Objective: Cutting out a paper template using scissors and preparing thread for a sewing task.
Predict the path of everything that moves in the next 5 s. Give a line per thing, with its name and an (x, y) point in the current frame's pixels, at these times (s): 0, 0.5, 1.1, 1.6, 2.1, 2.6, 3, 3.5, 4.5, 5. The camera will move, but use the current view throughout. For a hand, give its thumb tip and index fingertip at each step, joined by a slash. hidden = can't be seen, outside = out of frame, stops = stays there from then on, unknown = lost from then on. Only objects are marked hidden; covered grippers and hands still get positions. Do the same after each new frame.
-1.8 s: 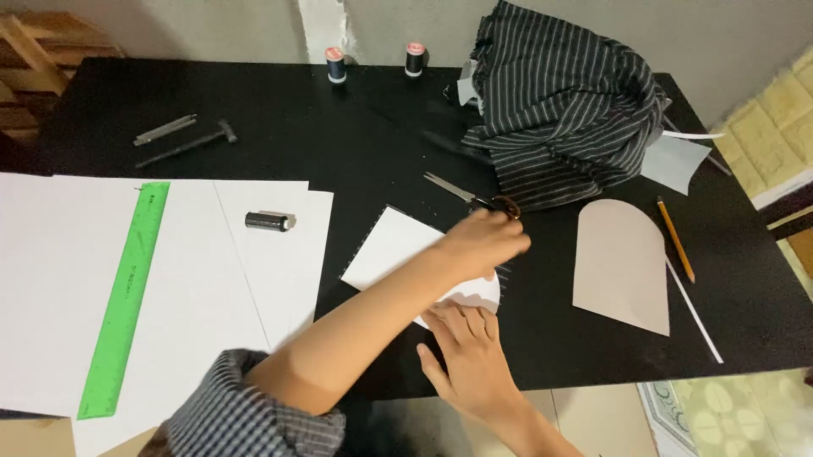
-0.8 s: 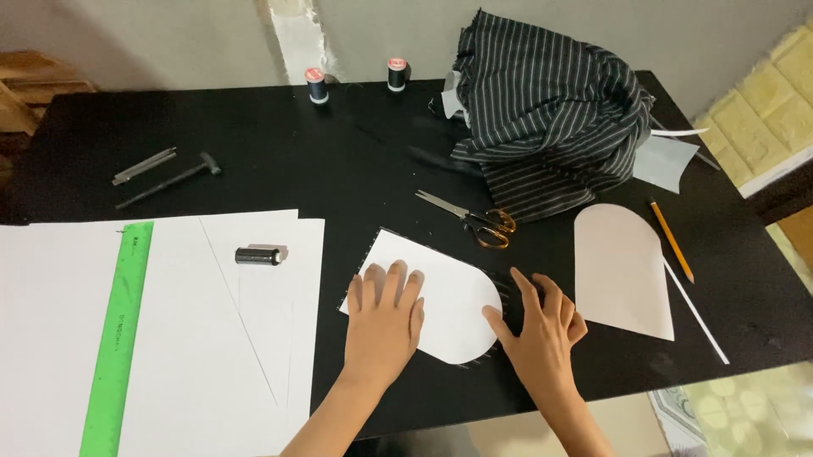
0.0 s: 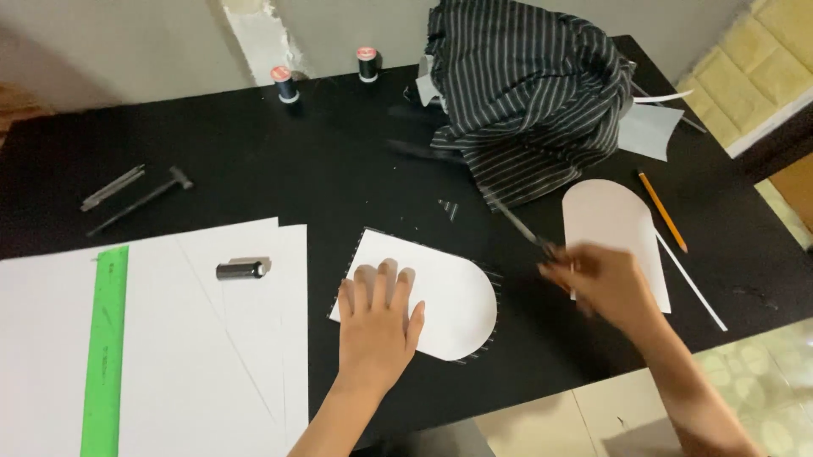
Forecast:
orange-handled scissors: (541, 245) (548, 334) (534, 342) (524, 342) (522, 343) (521, 345) (521, 344) (523, 339) (528, 338) (529, 332)
right hand: (548, 269)/(548, 264) (545, 338)/(572, 400) (522, 348)/(556, 410) (513, 351)/(548, 406) (509, 350)/(542, 406) (506, 355)/(547, 406) (507, 357)/(552, 405) (509, 346)/(556, 391) (514, 350)/(564, 392) (514, 341)/(558, 383)

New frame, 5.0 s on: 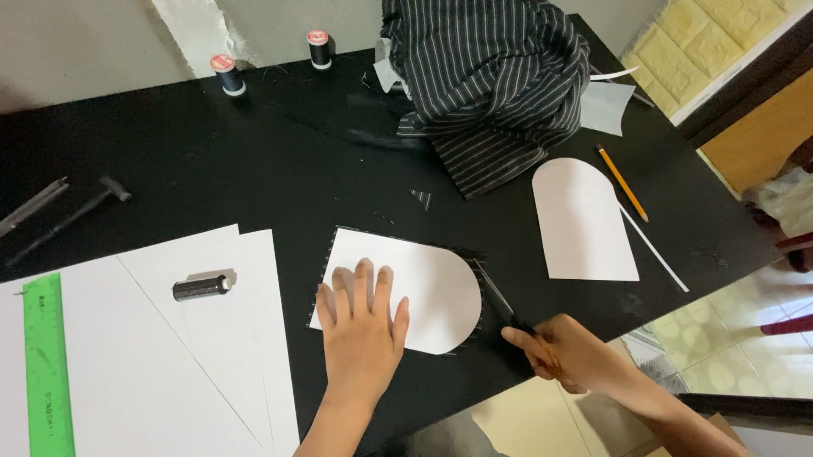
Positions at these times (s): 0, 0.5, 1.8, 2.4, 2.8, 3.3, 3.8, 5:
orange-handled scissors: (516, 319) (519, 318) (521, 309) (523, 302) (523, 301) (521, 294) (520, 291) (543, 292)
right hand: (501, 329)/(548, 366) (502, 330)/(552, 365) (507, 325)/(564, 352) (511, 317)/(568, 343) (511, 317)/(566, 339) (513, 308)/(567, 332) (511, 304)/(564, 328) (533, 311)/(573, 341)

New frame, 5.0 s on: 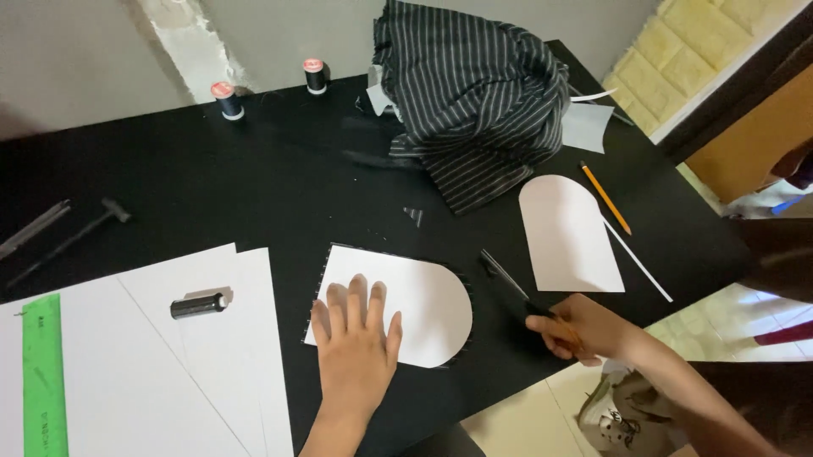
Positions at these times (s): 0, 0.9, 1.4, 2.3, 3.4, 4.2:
orange-handled scissors: (531, 303) (503, 253) stops
arched white template with striped fabric backing: (393, 306) (393, 306) (393, 306) (392, 313) (371, 317) (398, 347)
left hand: (397, 315)/(376, 283) (397, 322)/(379, 288) (397, 323)/(378, 291) (386, 273)/(381, 264) (338, 302)/(318, 284) (332, 349)/(307, 358)
right hand: (523, 322)/(562, 351) (517, 267)/(515, 258) (421, 376)/(426, 350) (417, 398)/(427, 345) (406, 333)/(412, 315) (435, 308)/(434, 281)

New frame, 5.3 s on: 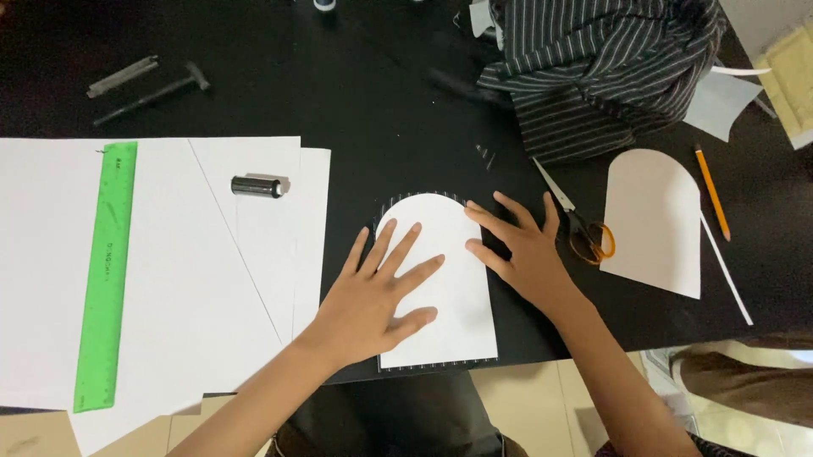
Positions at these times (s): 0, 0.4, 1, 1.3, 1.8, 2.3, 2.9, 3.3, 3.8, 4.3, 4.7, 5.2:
left hand: (436, 315)/(444, 257) (437, 315)/(443, 257) (439, 315)/(445, 255) (413, 259)/(423, 220) (407, 243)/(396, 212) (399, 242)/(402, 224) (402, 210)/(391, 214) (412, 211)/(400, 215) (405, 218)/(396, 218) (396, 178)/(399, 153) (397, 183)/(381, 131) (403, 206)/(385, 204)
right hand: (470, 248)/(465, 211) (469, 247)/(466, 211) (450, 296)/(452, 240) (442, 316)/(441, 264) stops

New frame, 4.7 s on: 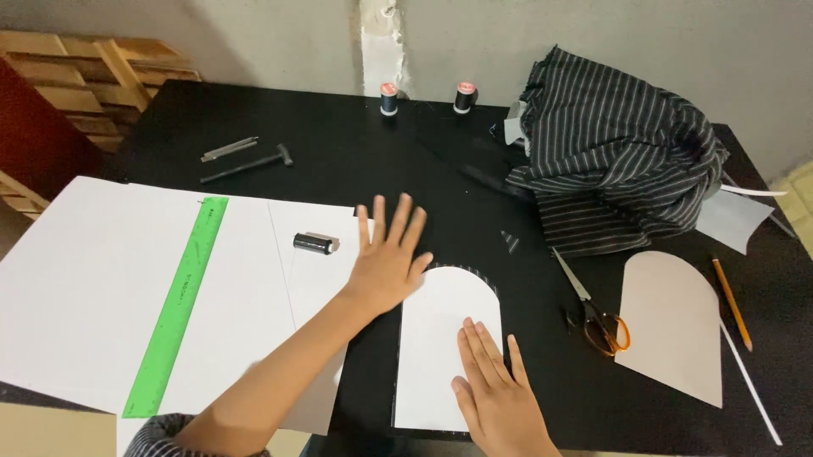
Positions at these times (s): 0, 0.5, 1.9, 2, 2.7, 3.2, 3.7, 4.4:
left hand: (430, 254)/(421, 211) (433, 275)/(417, 272) outside (426, 344)/(439, 337) (410, 261)/(408, 271) (423, 282)/(421, 281) (427, 296)/(422, 271) (433, 310)/(422, 280)
right hand: (454, 382)/(458, 333) (454, 380)/(460, 331) (516, 263)/(509, 241) (500, 333)/(500, 307) (472, 377)/(464, 358) (478, 375)/(466, 358) (479, 372)/(467, 358) (438, 283)/(426, 270)

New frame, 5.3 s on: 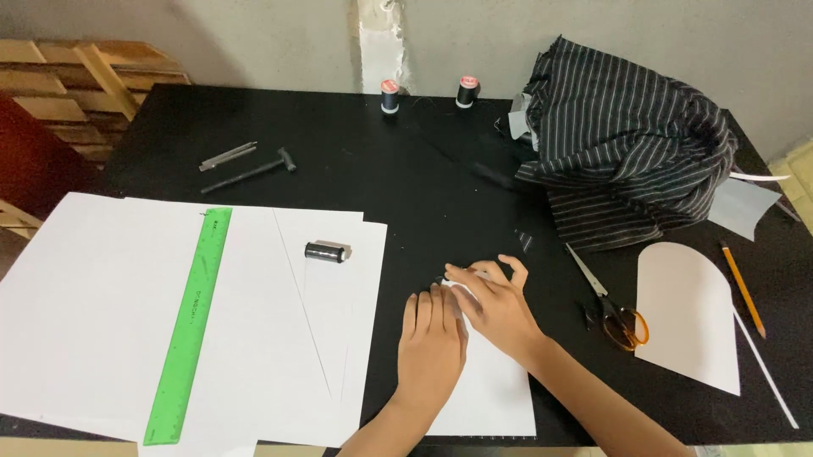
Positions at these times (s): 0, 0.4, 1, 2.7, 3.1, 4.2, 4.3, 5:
arched white template with striped fabric backing: (480, 355) (480, 355) (481, 357) (551, 356) (559, 333) (440, 297) (444, 315) outside
left hand: (459, 317)/(447, 289) (459, 317)/(444, 290) (462, 319)/(457, 281) (418, 372)/(407, 391) (470, 358)/(443, 361) (403, 304)/(409, 276) (391, 291)/(393, 261) outside/(499, 416)
right hand: (457, 287)/(448, 271) (469, 297)/(465, 259) (470, 300)/(471, 274) (727, 447)/(723, 452) (668, 287)/(655, 282) (501, 321)/(509, 343) (510, 326)/(512, 341) (567, 421)/(622, 441)

